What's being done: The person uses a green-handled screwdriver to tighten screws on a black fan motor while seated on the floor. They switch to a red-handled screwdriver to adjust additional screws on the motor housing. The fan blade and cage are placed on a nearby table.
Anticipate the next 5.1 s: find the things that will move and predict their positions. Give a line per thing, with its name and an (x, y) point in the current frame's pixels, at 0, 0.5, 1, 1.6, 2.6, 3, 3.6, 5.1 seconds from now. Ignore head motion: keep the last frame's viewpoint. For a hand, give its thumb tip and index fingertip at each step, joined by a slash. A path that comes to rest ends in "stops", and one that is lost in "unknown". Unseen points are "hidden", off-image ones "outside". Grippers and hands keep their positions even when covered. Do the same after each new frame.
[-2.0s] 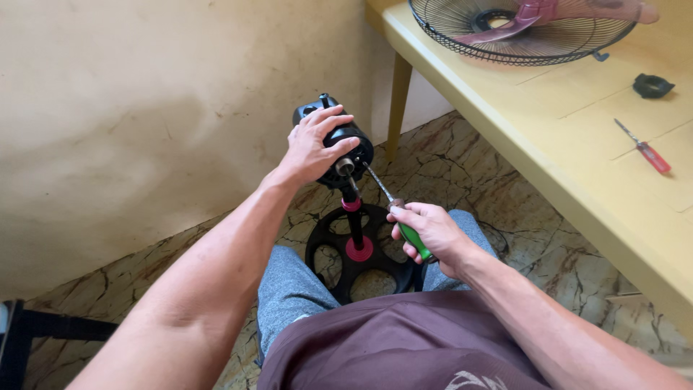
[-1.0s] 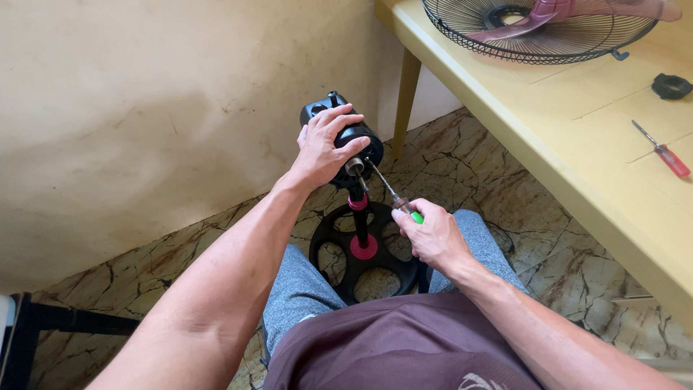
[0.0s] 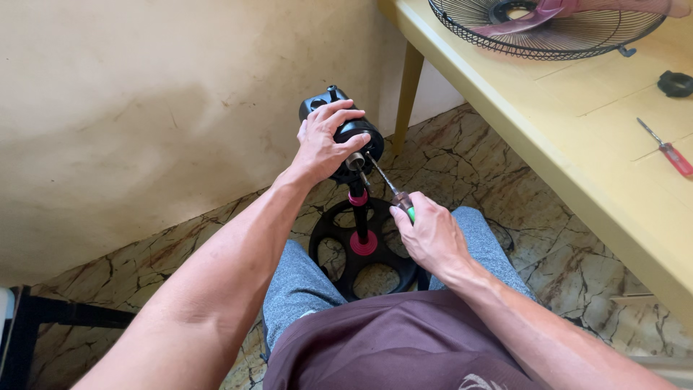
green-handled screwdriver: (405, 204) (404, 198) (400, 207) (439, 208) (571, 159) (617, 134) (628, 79) outside
black fan motor on stand: (341, 133) (339, 134) (338, 134) (340, 133) (325, 124) stops
left hand: (367, 141)/(361, 117) (364, 139)/(362, 123) (363, 138)/(361, 124) (359, 141)/(347, 107) (424, 137)/(417, 109) (489, 163)/(484, 139) (520, 129)/(516, 104) (585, 102)/(560, 95)
right hand: (394, 210)/(407, 210) (390, 199)/(401, 210) (390, 200)/(393, 214) (429, 208)/(433, 225) (562, 177)/(565, 172) (610, 158)/(633, 138) (614, 102)/(647, 81) outside/(691, 94)

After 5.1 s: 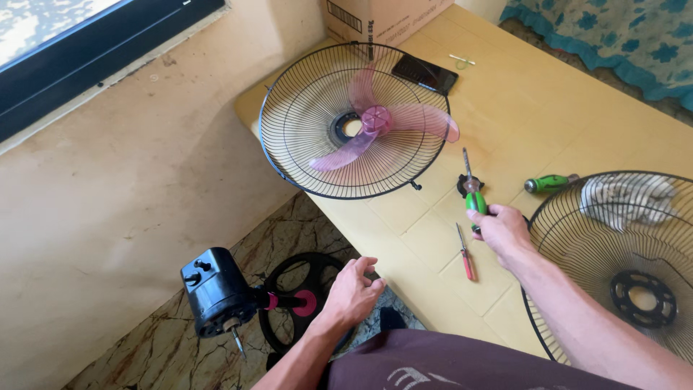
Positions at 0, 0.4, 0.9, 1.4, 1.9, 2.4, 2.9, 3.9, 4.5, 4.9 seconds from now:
green-handled screwdriver: (473, 192) (420, 219) (401, 235) (403, 239) (410, 225) stops
empty black wire fan cage: (641, 295) (641, 295) (641, 295) (641, 295) (641, 295) outside outside (625, 270) stops
left hand: (381, 282)/(372, 261) (403, 258)/(400, 245) (413, 255)/(397, 240) (414, 264)/(396, 245) (410, 246)/(395, 226) (412, 249)/(393, 224) (413, 252)/(399, 224) (403, 259)/(391, 228) (391, 261)/(373, 236) (385, 266)/(372, 253)
right hand: (469, 212)/(472, 218) (421, 246)/(423, 245) (450, 263)/(453, 252) (485, 282)/(487, 264) (529, 313)/(536, 291) (553, 277)/(563, 244) (586, 307)/(602, 275) (539, 253)/(537, 247) (522, 253)/(522, 246) (468, 254)/(469, 249)

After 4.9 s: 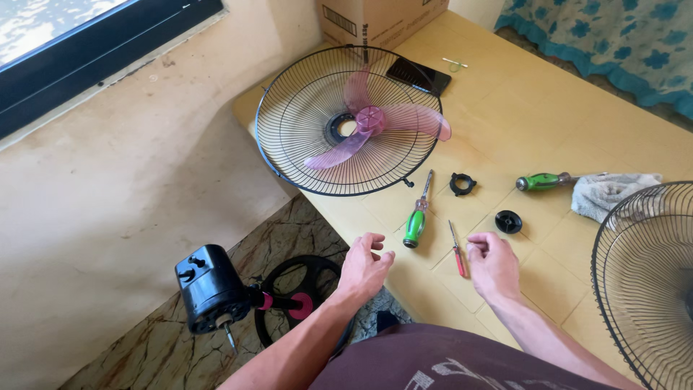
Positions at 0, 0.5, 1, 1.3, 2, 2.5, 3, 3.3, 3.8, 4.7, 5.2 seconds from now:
small red-handled screwdriver: (457, 250) (457, 250) (450, 249) (440, 239) (443, 240) (446, 240) (437, 248) (360, 270) hidden hidden hidden
black fan motor on stand: (212, 288) (212, 288) (212, 288) (212, 288) (212, 288) (212, 288) (212, 288) (212, 288) (198, 266) (197, 273) (200, 273)
left hand: (392, 254)/(380, 240) (377, 260)/(366, 247) (378, 261)/(368, 250) (396, 252)/(395, 249) (385, 244)/(385, 250) (321, 248)/(322, 252) (235, 267)/(240, 268) (156, 273)/(159, 276) (194, 271)/(197, 276) (182, 254)/(183, 255) (198, 254)/(197, 254)
right hand: (471, 246)/(473, 241) (461, 245)/(458, 238) (456, 238)/(458, 234) (435, 242)/(433, 240) (413, 249)/(414, 249) (451, 250)/(455, 246) (439, 255)/(447, 260) (366, 263)/(364, 277) (201, 257)/(229, 276) (213, 269)/(232, 288) (219, 271)/(232, 290)

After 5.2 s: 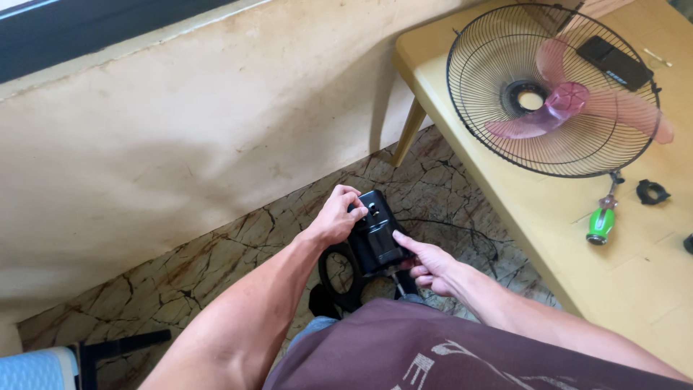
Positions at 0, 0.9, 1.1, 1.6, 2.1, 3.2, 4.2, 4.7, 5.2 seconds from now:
small red-handled screwdriver: hidden (422, 236) (416, 237) (397, 240) (389, 239) (404, 254) stops
left hand: (365, 210)/(359, 210) (368, 212)/(362, 212) (366, 210)/(360, 212) (360, 216)/(367, 219) (367, 221)/(377, 225) (391, 246)/(397, 254) (390, 259)/(390, 252) (397, 262)/(390, 255) (398, 261)/(390, 258)
right hand: (397, 233)/(405, 255) (406, 225)/(413, 239) (418, 221)/(421, 231) (404, 246)/(395, 246) (392, 239)/(386, 241) (405, 255)/(395, 243) (414, 259)/(402, 251) (406, 260)/(398, 257) (405, 258)/(407, 258)

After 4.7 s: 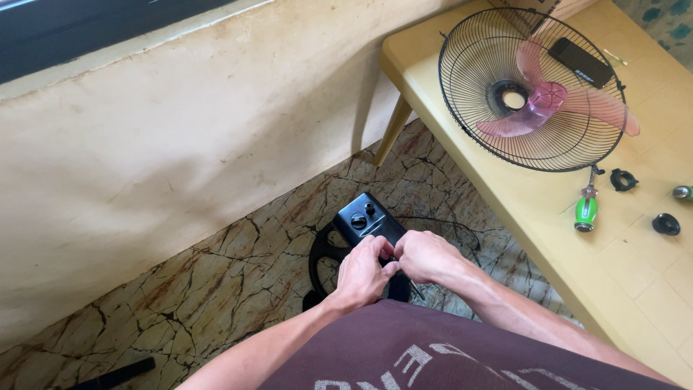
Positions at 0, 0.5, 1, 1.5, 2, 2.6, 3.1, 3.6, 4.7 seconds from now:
small red-handled screwdriver: (399, 258) (401, 259) (416, 249) (414, 256) (408, 246) (408, 246) (405, 248) (418, 235) (431, 213)
left hand: (395, 264)/(388, 257) (395, 263)/(387, 260) (395, 260)/(387, 258) (393, 257)/(387, 258) (393, 259)/(388, 254) (393, 257)/(390, 250) (392, 257)/(392, 250) (382, 253)/(378, 243) (393, 240)/(386, 240)
right hand: (405, 263)/(394, 259) (403, 261)/(404, 260) (411, 254)/(409, 244) (406, 268)/(407, 252) (401, 254)/(401, 238) (405, 255)/(398, 228) (404, 248)/(400, 238) (420, 228)/(416, 221) (428, 207)/(421, 204)

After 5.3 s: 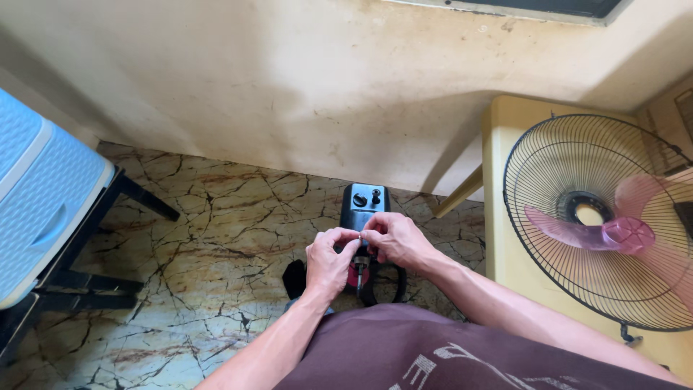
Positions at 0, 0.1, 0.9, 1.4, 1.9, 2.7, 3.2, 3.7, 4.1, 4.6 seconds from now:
small red-handled screwdriver: (366, 238) (363, 239) (396, 271) (396, 271) (397, 273) (387, 232) (364, 227) (358, 235) stops
right hand: (361, 233)/(364, 238) (360, 234)/(364, 238) (398, 241)/(397, 248) (399, 242)/(399, 249) (400, 246)/(399, 252) (388, 220)/(386, 218) (364, 221)/(363, 214) (355, 224)/(351, 216) (350, 223)/(346, 217) (344, 228)/(351, 218)

